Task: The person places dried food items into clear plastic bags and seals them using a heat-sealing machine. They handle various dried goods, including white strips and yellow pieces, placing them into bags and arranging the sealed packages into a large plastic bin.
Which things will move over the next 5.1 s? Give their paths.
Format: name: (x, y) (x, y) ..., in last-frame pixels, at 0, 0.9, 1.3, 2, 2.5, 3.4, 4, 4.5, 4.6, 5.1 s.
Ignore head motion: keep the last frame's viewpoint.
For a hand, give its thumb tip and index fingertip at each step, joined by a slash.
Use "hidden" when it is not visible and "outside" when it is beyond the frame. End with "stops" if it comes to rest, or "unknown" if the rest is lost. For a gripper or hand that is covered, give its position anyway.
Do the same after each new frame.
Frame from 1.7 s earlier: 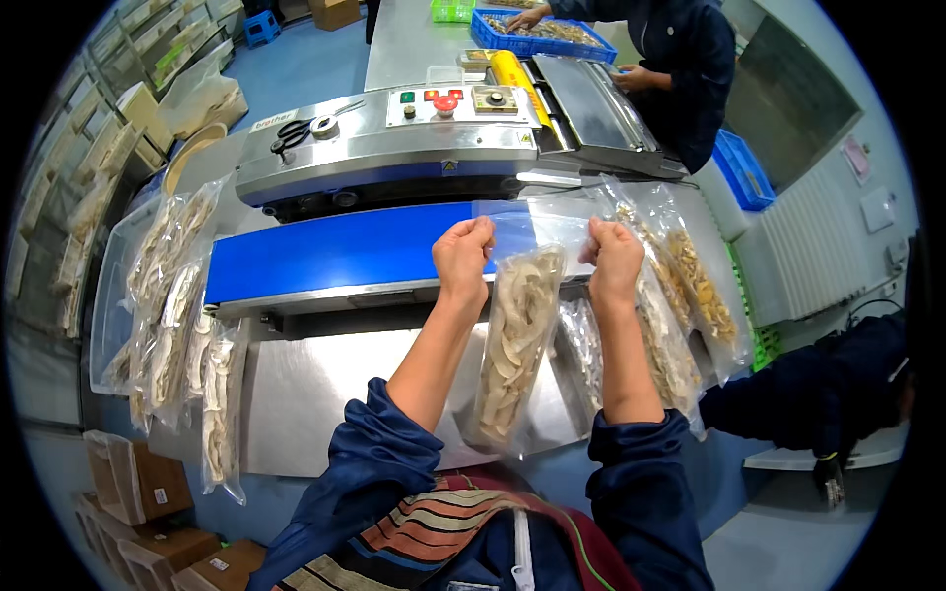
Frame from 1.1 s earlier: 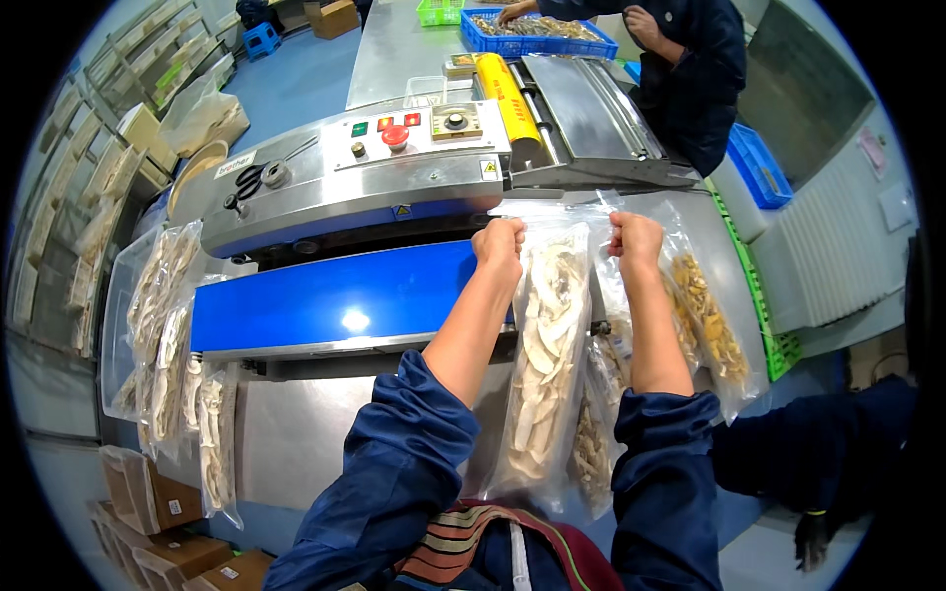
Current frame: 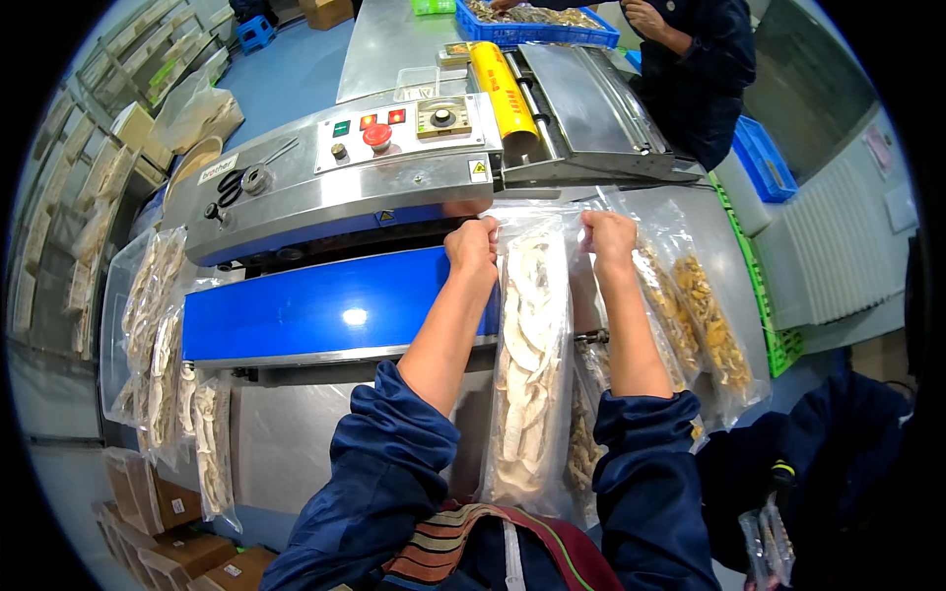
clear bag of long white slices: (529, 355) (443, 363) (382, 374) (382, 374) (286, 441) outside outside outside hidden (118, 496)
left hand: (494, 222)/(492, 226) (373, 256)/(377, 260) (280, 396)/(283, 391) (245, 415)/(243, 393) (242, 403)/(236, 380) (659, 528)/(642, 506) (606, 518)/(589, 516) (280, 450)/(271, 433) (208, 440)/(173, 439) (211, 469)/(173, 459)
right hand: (586, 214)/(584, 220) (489, 215)/(490, 228) (434, 273)/(436, 269) (419, 524)/(417, 520) (416, 534)/(414, 528) (477, 539)/(474, 531) (469, 532)/(469, 523) (421, 525)/(424, 520) (406, 528)/(412, 520) (382, 528)/(389, 520)

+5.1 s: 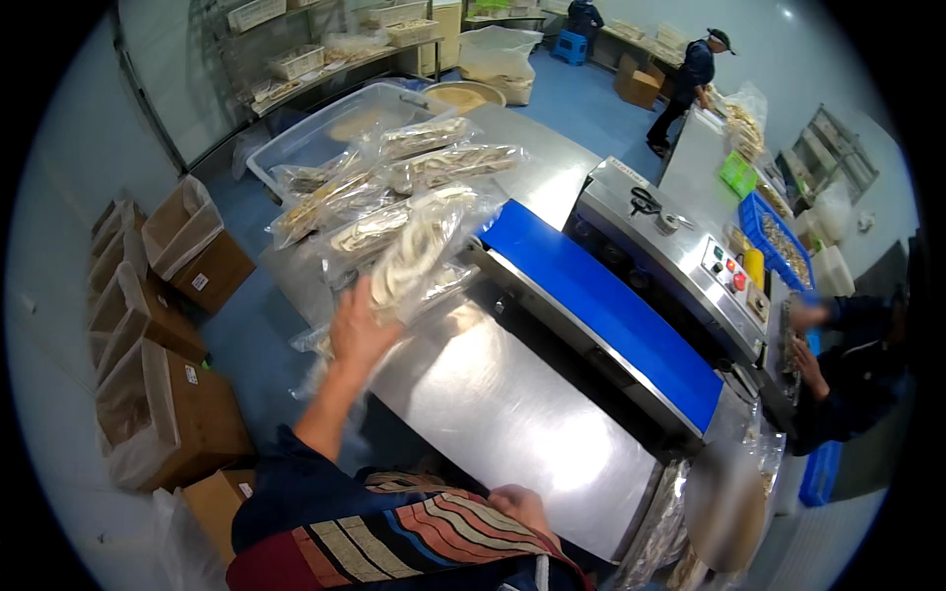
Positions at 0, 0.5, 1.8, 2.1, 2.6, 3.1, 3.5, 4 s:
clear bag of long white slices: (414, 254) (424, 160) (436, 144) (421, 134) stops
clear bag of broad cream slices: (318, 355) (318, 355) (318, 355) (318, 355) (424, 322) (485, 374) (604, 437) (643, 470)
left hand: (394, 324)/(363, 277) (390, 153)/(382, 131) (424, 149)/(427, 128) (423, 195)/(414, 182) (398, 375)/(390, 331) (449, 422)/(451, 372) (576, 433)/(576, 397) (663, 378)/(662, 381)
right hand: (494, 498)/(495, 496) (517, 495)/(516, 494) (614, 570)/(618, 567) (540, 538)/(549, 532) (459, 349)/(480, 350) (556, 368)/(552, 365) (674, 402)/(665, 400) (707, 426)/(696, 428)

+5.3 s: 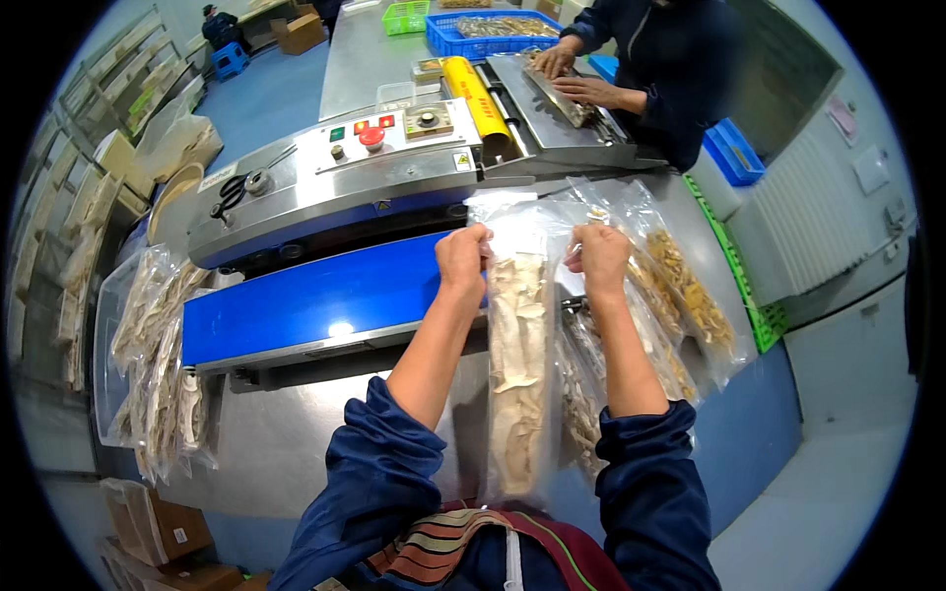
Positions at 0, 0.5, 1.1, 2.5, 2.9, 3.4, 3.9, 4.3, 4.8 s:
clear bag of broad cream slices: (519, 362) (534, 339) (491, 340) (418, 324) (418, 324) (418, 324) (418, 324) (281, 360) (254, 412)
clear bag of white strips: (163, 399) (163, 399) (163, 399) (155, 393) (150, 393) (92, 425) (96, 384) stops
left hand: (485, 229)/(484, 238) (487, 214)/(487, 219) (425, 219)/(426, 224) (185, 400)/(156, 391) (167, 405)/(150, 389) (116, 455)/(96, 438) (147, 377)/(134, 365) (208, 409)/(214, 393) (228, 501)/(218, 452)
right hand: (581, 228)/(573, 236) (570, 205)/(566, 213) (508, 204)/(504, 213) (403, 454)/(410, 461) (354, 490)/(364, 499) (342, 483)/(348, 491) (345, 498)/(349, 503) (317, 496)/(322, 500) (184, 360)/(197, 346)

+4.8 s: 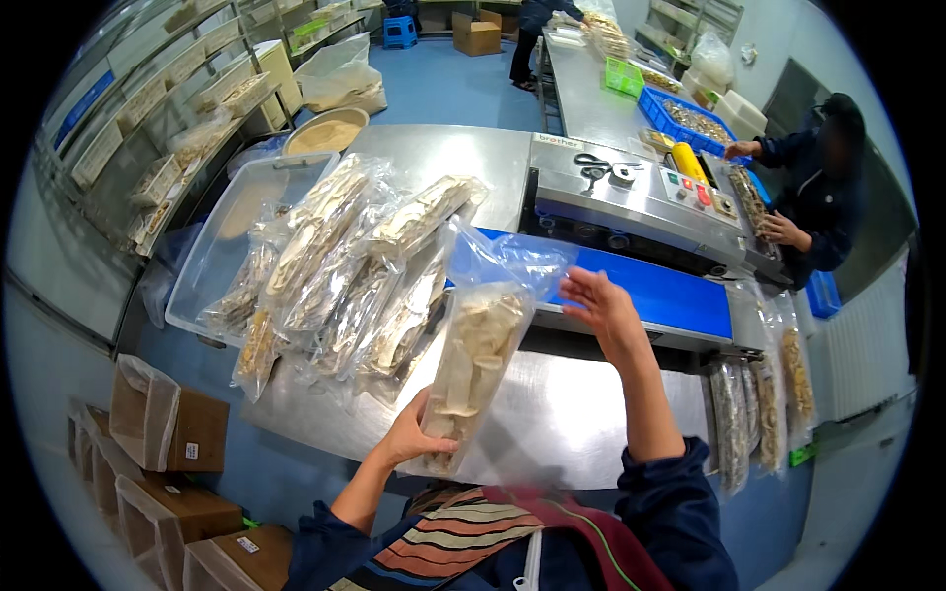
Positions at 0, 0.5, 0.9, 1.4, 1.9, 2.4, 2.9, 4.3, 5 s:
clear bag of broad cream slices: (476, 362) (474, 374) (482, 388) (332, 217) (369, 204) stops
clear bag of small beige pieces: (730, 424) (730, 424) (730, 424) (730, 424) (735, 416) (703, 422) (685, 445) (682, 439) (735, 390)
left hand: (458, 445)/(450, 388) (445, 463)/(424, 410) (443, 472)/(429, 420) (327, 243)/(313, 218) (577, 374)/(574, 364) (694, 384)/(679, 392) (678, 396)/(674, 403) (669, 370)/(670, 374) (721, 299)/(723, 312)
right hand: (586, 277)/(573, 271) (540, 255)/(536, 258) (561, 273)/(560, 270) (608, 413)/(606, 415) (714, 458)/(738, 442) (689, 472)/(718, 442) (663, 508)/(696, 479) (705, 374)/(698, 373) (768, 320)/(762, 322)

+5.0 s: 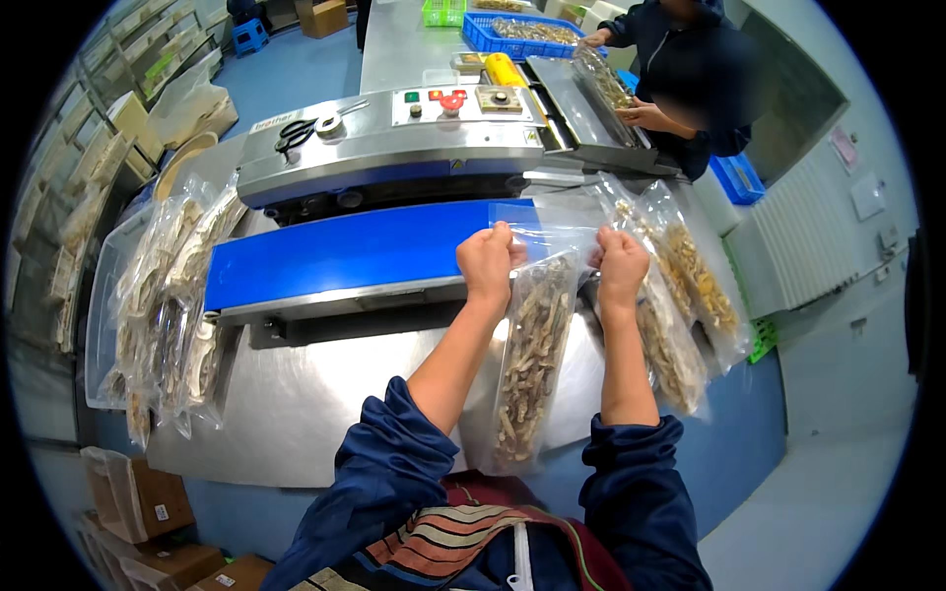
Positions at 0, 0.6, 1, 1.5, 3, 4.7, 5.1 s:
clear bag of small beige pieces: (532, 355) (591, 295) (567, 301) (522, 311) (248, 432) stops
clear bag of pale flat slices: (668, 337) (668, 337) (668, 337) (668, 337) (634, 348) (491, 378) (497, 380)
left hand: (505, 224)/(517, 240) (542, 187)/(543, 190) (511, 188)/(516, 189) (440, 199)/(445, 205) (603, 279)/(596, 276) (461, 270)/(465, 269) (472, 271)/(473, 273)
right hand: (606, 230)/(597, 236) (607, 181)/(605, 185) (576, 181)/(575, 184) (539, 182)/(537, 185) (637, 366)/(664, 325) (539, 270)/(531, 266) (539, 265)/(529, 272)

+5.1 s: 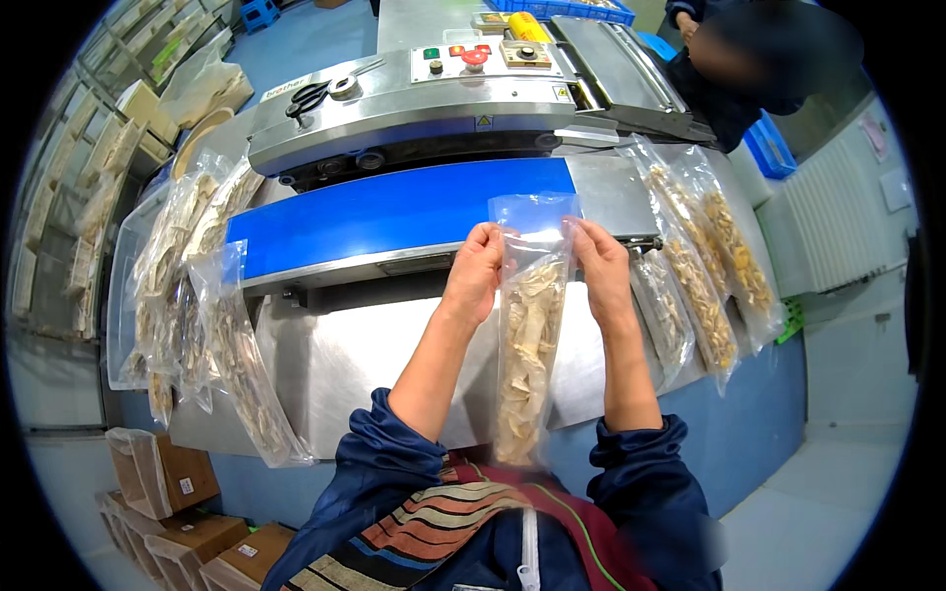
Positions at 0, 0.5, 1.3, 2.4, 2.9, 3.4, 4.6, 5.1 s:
clear bag of small beige pieces: (248, 369) (248, 369) (248, 369) (248, 369) (248, 369) (235, 409) (317, 391) (317, 391)
clear bag of pale flat slices: (529, 347) (542, 348) (651, 264) (614, 233) (560, 236) (409, 282) stops
clear bag of small grey-white pieces: (664, 313) (664, 313) (664, 313) (664, 313) (664, 313) (664, 313) (663, 306) (612, 364)
left hand: (504, 231)/(505, 233) (519, 223)/(521, 225) (579, 155)/(586, 165) (531, 143)/(532, 147) (450, 180)/(450, 184) (291, 406)/(246, 406) (242, 396)/(230, 379) (586, 329)/(582, 331)
right hand: (576, 226)/(565, 233) (598, 233)/(591, 235) (670, 163)/(671, 181) (610, 137)/(606, 141) (567, 136)/(563, 143) (665, 259)/(661, 270) (656, 325)/(688, 292) (605, 446)/(636, 423)

